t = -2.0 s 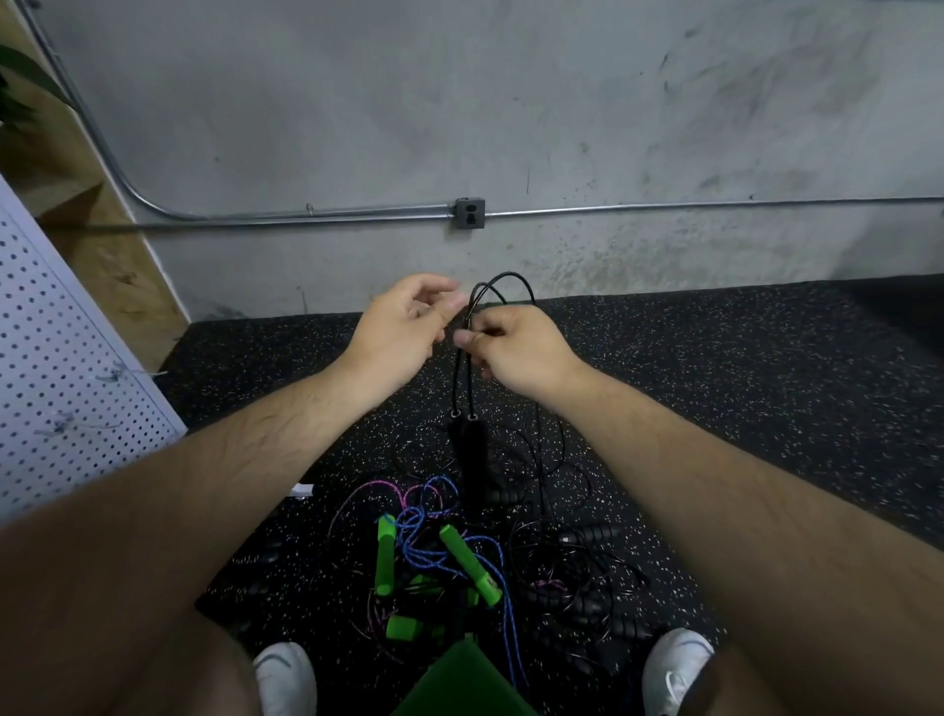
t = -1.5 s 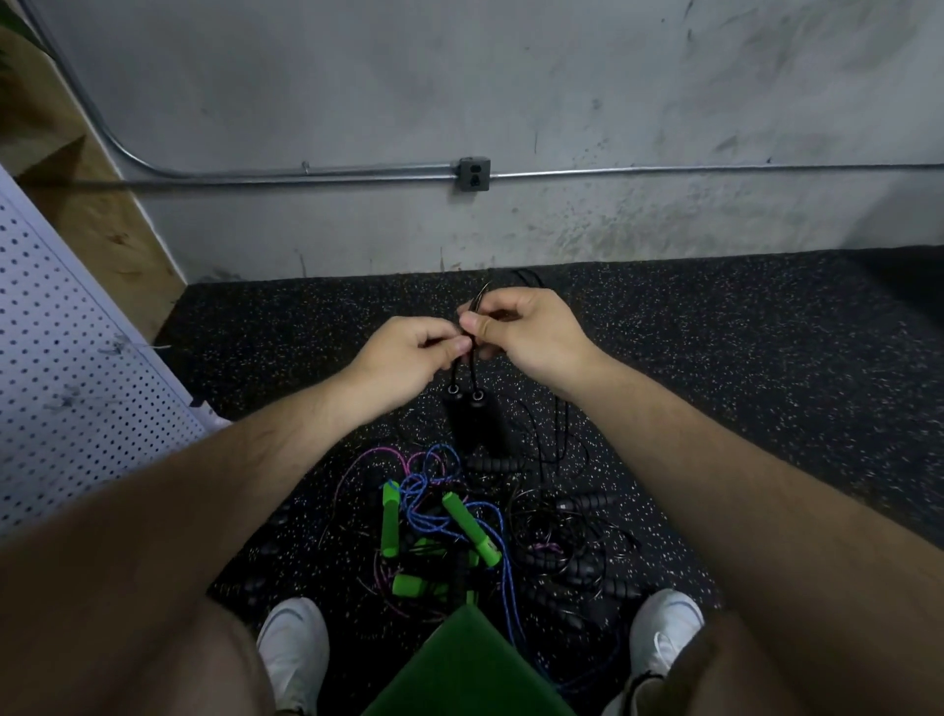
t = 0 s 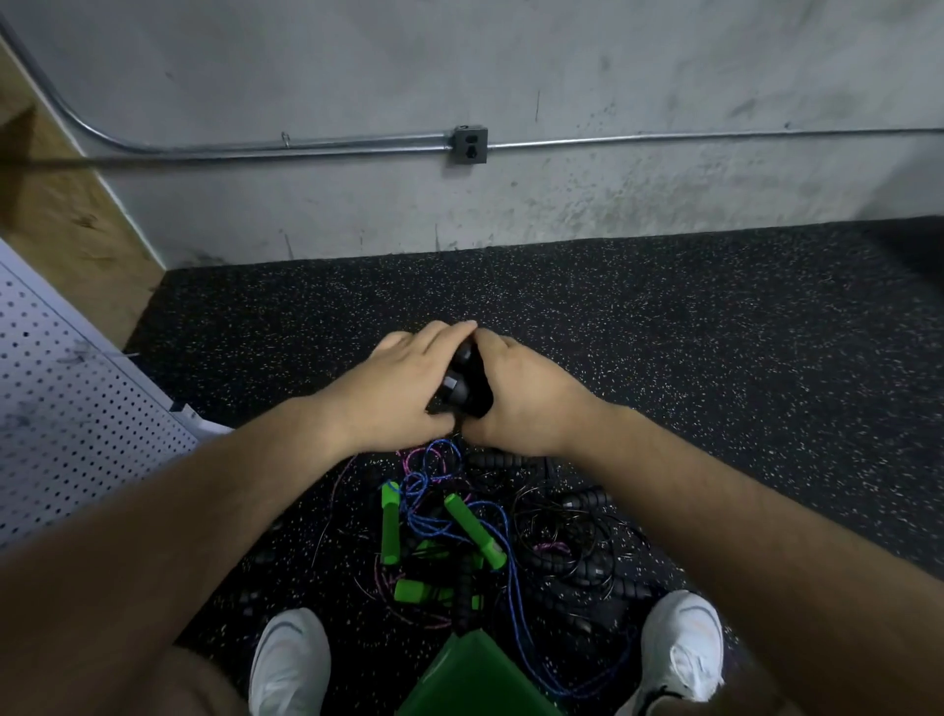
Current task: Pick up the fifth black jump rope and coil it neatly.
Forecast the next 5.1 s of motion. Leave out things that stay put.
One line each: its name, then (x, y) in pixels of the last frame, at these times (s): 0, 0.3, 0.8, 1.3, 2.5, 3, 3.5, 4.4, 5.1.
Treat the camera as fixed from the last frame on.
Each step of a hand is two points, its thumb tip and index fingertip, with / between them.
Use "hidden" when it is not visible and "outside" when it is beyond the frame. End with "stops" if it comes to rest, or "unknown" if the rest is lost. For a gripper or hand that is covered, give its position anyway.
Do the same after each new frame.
black jump rope with foam handles: (463, 381) (465, 373) (464, 356) (455, 337) (437, 373) (484, 364) (449, 366) (442, 342) (497, 421)
left hand: (455, 409)/(471, 323) (458, 395)/(459, 339) (455, 385)/(440, 309) (458, 371)/(457, 278) (428, 400)/(462, 325) (473, 403)/(487, 301) (442, 399)/(441, 303) (435, 376)/(413, 304) (488, 451)/(492, 375)
right hand: (466, 422)/(473, 354) (465, 420)/(477, 316) (496, 381)/(495, 327) (482, 380)/(531, 300) (497, 356)/(497, 381) (496, 371)/(542, 373) (520, 365)/(532, 377) (453, 431)/(466, 464) (538, 341)/(533, 346)

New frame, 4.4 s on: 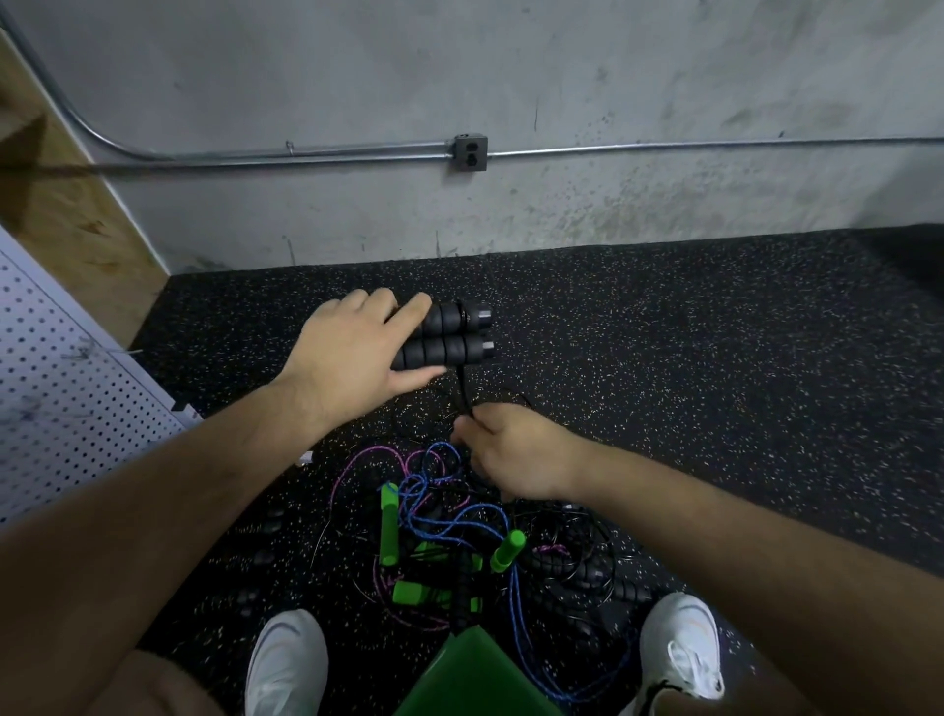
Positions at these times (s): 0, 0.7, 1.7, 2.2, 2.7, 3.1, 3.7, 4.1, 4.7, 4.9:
black jump rope with foam handles: (440, 335) (494, 411) (444, 323) (509, 416) (502, 339) (440, 315) (494, 410) (505, 348) (441, 338) (469, 374)
left hand: (433, 369)/(411, 299) (484, 441)/(489, 367) (435, 360)/(421, 287) (501, 448)/(508, 375) (495, 378)/(492, 295) (433, 351)/(426, 274) (476, 438)/(498, 370) (484, 390)/(494, 303) (419, 368)/(433, 294) (441, 399)/(471, 332)
right hand: (451, 422)/(463, 456) (533, 331)/(529, 337) (480, 376)/(506, 395) (526, 348)/(529, 355) (510, 363)/(513, 399) (461, 398)/(478, 427) (505, 352)/(525, 337) (512, 374)/(514, 406) (470, 376)/(494, 398) (498, 321)/(494, 330)

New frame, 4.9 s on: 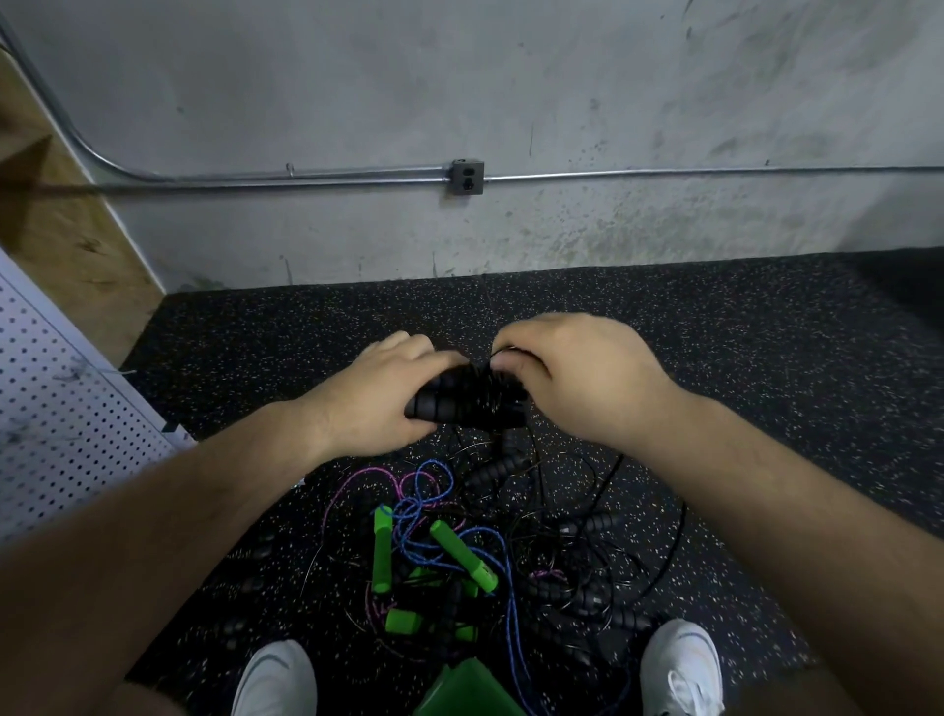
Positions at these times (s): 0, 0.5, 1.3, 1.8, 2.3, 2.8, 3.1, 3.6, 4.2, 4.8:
black jump rope with foam handles: (468, 397) (529, 410) (473, 395) (536, 424) (474, 360) (513, 443) (573, 428) (481, 314) (473, 298) (455, 304)
left hand: (439, 422)/(470, 355) (497, 447)/(513, 376) (450, 424)/(466, 362) (500, 468)/(516, 374) (439, 394)/(448, 330) (472, 456)/(504, 397) (534, 471)/(535, 385) (475, 368)/(437, 279) (468, 342)/(468, 265) (439, 306)/(444, 258)
right hand: (497, 345)/(493, 353) (531, 408)/(533, 417) (493, 367)/(501, 377) (539, 375)/(543, 384) (446, 456)/(461, 492) (530, 352)/(523, 363) (555, 375)/(540, 382) (473, 385)/(469, 410) (475, 345)/(500, 270) (542, 344)/(517, 290)

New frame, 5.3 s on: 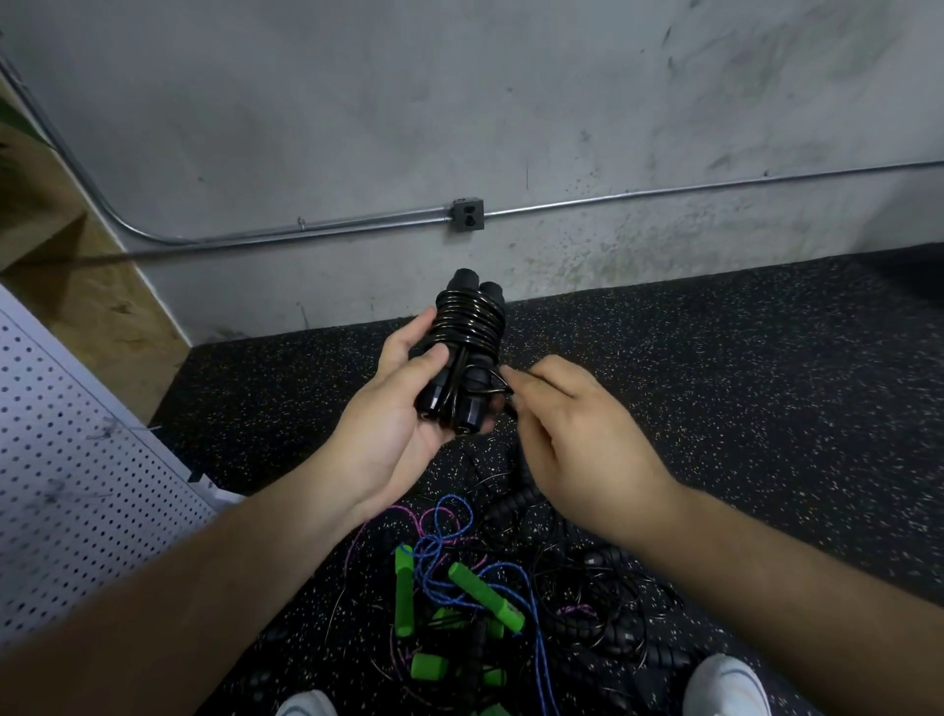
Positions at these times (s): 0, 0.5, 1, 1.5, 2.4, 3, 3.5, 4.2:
black jump rope with foam handles: (463, 348) (459, 349) (450, 346) (464, 347) (478, 355) (500, 419) (534, 445) (544, 444)
left hand: (445, 351)/(447, 307) (446, 374)/(444, 308) (443, 373)/(437, 300) (462, 375)/(451, 304) (469, 385)/(470, 315) (496, 428)/(496, 383) (498, 470)/(500, 389) (503, 469)/(501, 401)
right hand: (522, 403)/(504, 367) (505, 417)/(496, 375) (500, 411)/(483, 364) (497, 376)/(484, 353) (484, 393)/(496, 370) (494, 362)/(495, 368) (513, 352)/(525, 365) (525, 340)/(526, 336)

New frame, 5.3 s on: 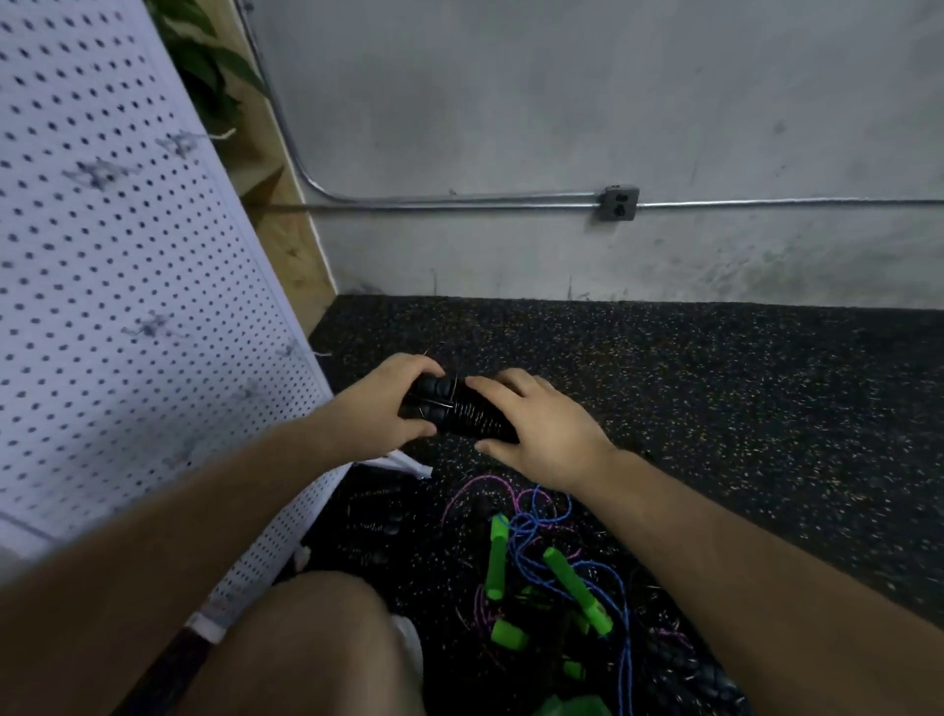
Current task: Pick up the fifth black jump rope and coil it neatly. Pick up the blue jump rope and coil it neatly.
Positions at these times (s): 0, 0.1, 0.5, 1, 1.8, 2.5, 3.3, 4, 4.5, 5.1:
black jump rope with foam handles: (460, 407) (425, 433) (319, 564) (315, 625) hidden hidden hidden hidden hidden hidden
blue jump rope with green handles: (540, 564) (540, 564) (540, 564) (540, 564) (540, 564) (540, 564) (568, 566) (579, 500) (589, 455) (601, 414)
left hand: (431, 431)/(440, 375) (392, 461)/(400, 408) (286, 589)/(302, 547) (308, 633)/(316, 610) (517, 564)/(523, 541) (556, 600)/(576, 572) (639, 501)/(641, 519) (621, 318)/(622, 339) (650, 397)/(629, 424) (663, 379)/(657, 378)
right hand: (476, 439)/(470, 368) (433, 470)/(433, 400) (317, 609)/(333, 543) (314, 639)/(320, 611) (524, 574)/(532, 549) (617, 632)/(631, 628) (637, 481)/(636, 502) (636, 445)/(636, 470) (666, 348)/(665, 320) (657, 353)/(649, 368)

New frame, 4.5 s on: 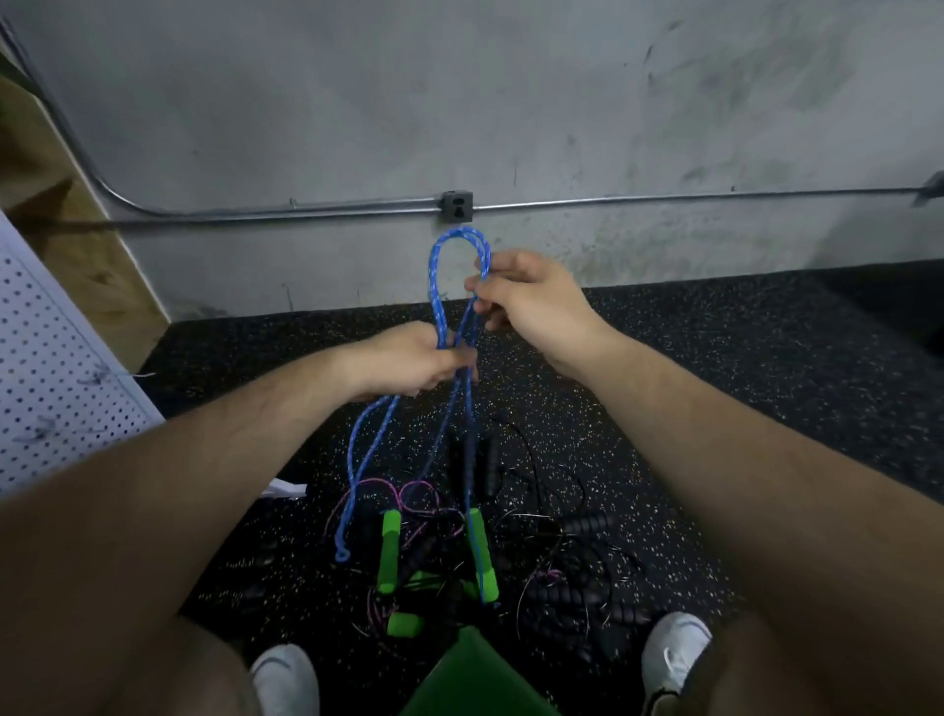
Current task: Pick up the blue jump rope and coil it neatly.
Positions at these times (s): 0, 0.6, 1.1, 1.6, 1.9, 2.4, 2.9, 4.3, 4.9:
blue jump rope with green handles: (440, 413) (444, 375) (469, 399) (455, 408) (463, 390) (452, 413) (469, 407) (458, 395) (454, 376)
left hand: (476, 348)/(464, 375) (479, 328)/(479, 330) (472, 289)/(481, 307) (484, 340)/(479, 351) (472, 302)/(479, 314) (427, 284)/(436, 308) (478, 370)/(490, 349) (431, 411)/(444, 326) (448, 397)/(477, 345)
right hand: (479, 301)/(477, 280) (474, 308)/(471, 323) (464, 377)/(470, 377) (486, 275)/(486, 290) (451, 377)/(464, 366) (450, 349)/(476, 369) (467, 306)/(479, 328) (468, 417)/(464, 339) (487, 387)/(475, 333)

